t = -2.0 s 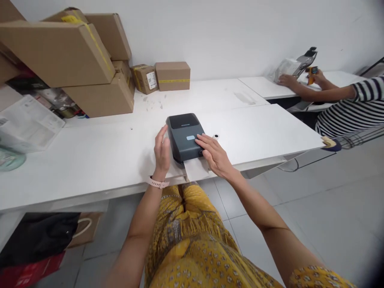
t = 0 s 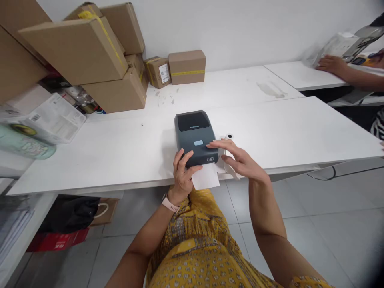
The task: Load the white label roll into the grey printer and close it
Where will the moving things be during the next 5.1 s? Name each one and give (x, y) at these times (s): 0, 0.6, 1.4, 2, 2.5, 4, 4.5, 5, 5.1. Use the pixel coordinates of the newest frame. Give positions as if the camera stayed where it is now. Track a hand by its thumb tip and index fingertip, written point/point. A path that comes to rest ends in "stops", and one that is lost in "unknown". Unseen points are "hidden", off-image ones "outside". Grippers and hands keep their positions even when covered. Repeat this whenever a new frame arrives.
left hand: (196, 171)/(203, 167) (198, 180)/(208, 180) (198, 179)/(206, 181) (176, 168)/(170, 150) (186, 169)/(175, 153) unknown
right hand: (220, 157)/(208, 144) (197, 141)/(204, 113) (196, 142)/(203, 116) (215, 139)/(214, 129) (202, 153)/(197, 144) (223, 151)/(214, 139) (223, 150)/(213, 140) (225, 153)/(215, 139) (226, 156)/(220, 139)

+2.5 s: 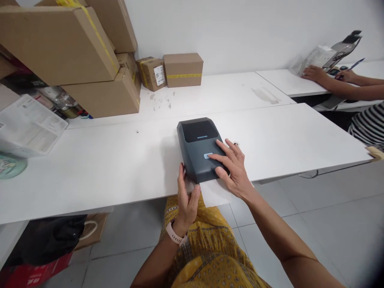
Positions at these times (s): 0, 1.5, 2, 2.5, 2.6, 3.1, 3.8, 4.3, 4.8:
grey label printer with hinged lid: (201, 149) (200, 149) (200, 149) (201, 147) (201, 148) (198, 141) (193, 127) (196, 125) (197, 123)
right hand: (215, 167)/(207, 157) (235, 163)/(221, 149) (234, 161)/(219, 149) (238, 165)/(223, 149) (240, 170)/(230, 149) (228, 111)/(212, 85) (202, 23)/(195, 50) (193, 151)/(187, 136) (193, 154)/(189, 142)

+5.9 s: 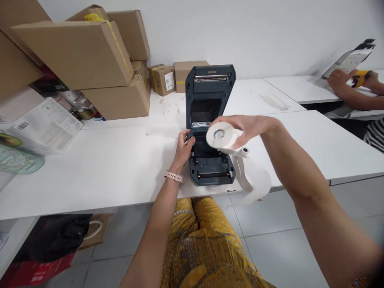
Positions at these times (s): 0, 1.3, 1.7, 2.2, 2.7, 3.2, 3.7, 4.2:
small white paper roll: (244, 152) (244, 152) (243, 141) (207, 154) stops
left hand: (193, 137)/(190, 130) (193, 137)/(191, 130) (194, 137)/(191, 131) (194, 137)/(191, 131) (188, 143)/(190, 137) (184, 156)/(197, 156) (185, 158)/(200, 157) (185, 159)/(200, 157)
right hand: (229, 150)/(209, 131) (244, 157)/(237, 150) (245, 148)/(231, 137) (201, 154)/(194, 152) (200, 154)/(193, 151) (200, 154)/(195, 151) (202, 154)/(200, 153) (206, 153)/(197, 152)

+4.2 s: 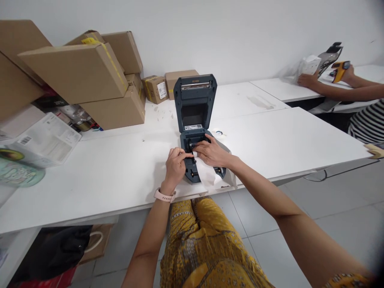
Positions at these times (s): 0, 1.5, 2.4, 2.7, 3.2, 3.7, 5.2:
grey label printer with hinged lid: (197, 130) (202, 138) (202, 151) (202, 153) (203, 151) stops
left hand: (179, 159)/(193, 157) (214, 193)/(220, 194) (211, 196)/(218, 196) (210, 197)/(216, 196) (213, 199)/(219, 198) (190, 186)/(203, 199) (176, 182)/(183, 175)
right hand: (198, 153)/(191, 153) (236, 94)/(211, 97) (225, 164)/(208, 160) (220, 169)/(209, 159) (218, 176)/(210, 161) (221, 174)/(210, 161) (229, 170)/(226, 150)

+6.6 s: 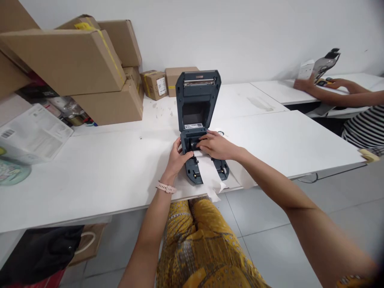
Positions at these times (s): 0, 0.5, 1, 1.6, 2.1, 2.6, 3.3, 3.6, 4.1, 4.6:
large white label roll: (221, 134) (221, 134) (221, 134) (221, 134) (222, 136) (219, 129) (201, 149) stops
small white paper roll: (201, 153) (201, 153) (266, 139) (236, 152) stops
left hand: (193, 152)/(183, 136) (190, 153)/(175, 134) (191, 152)/(176, 135) (189, 151)/(177, 136) (190, 152)/(177, 136) (189, 152)/(178, 136) (189, 153)/(180, 135) (189, 154)/(180, 135) stops
right hand: (200, 146)/(196, 148) (201, 154)/(192, 151) (268, 144)/(248, 131) (235, 158)/(236, 149) (223, 145)/(218, 131) (215, 144)/(207, 126) (202, 161)/(192, 147) (203, 159)/(193, 148) (198, 160)/(192, 148) (193, 154)/(186, 141)

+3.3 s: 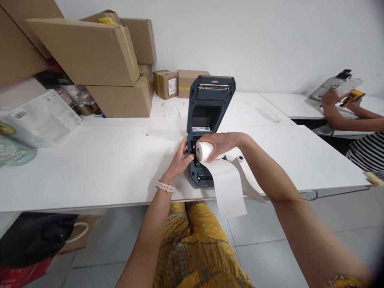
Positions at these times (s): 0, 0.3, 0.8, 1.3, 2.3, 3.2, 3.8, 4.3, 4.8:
grey label printer with hinged lid: (206, 130) (207, 130) (206, 131) (207, 131) (209, 136) (213, 154) (217, 156) (217, 160) (214, 156)
left hand: (194, 154)/(186, 135) (194, 155)/(187, 135) (193, 154)/(187, 136) (193, 154)/(189, 137) (193, 153)/(187, 137) (204, 168)/(186, 152) (206, 197)/(202, 200) (223, 200)/(212, 203) (190, 190)/(192, 196)
right hand: (207, 163)/(198, 149) (208, 162)/(198, 149) (203, 162)/(197, 150) (198, 155)/(192, 142) (243, 92)/(223, 87) (234, 182)/(224, 170) (238, 179)/(220, 169) (237, 178)/(218, 168) (211, 169)/(210, 166)

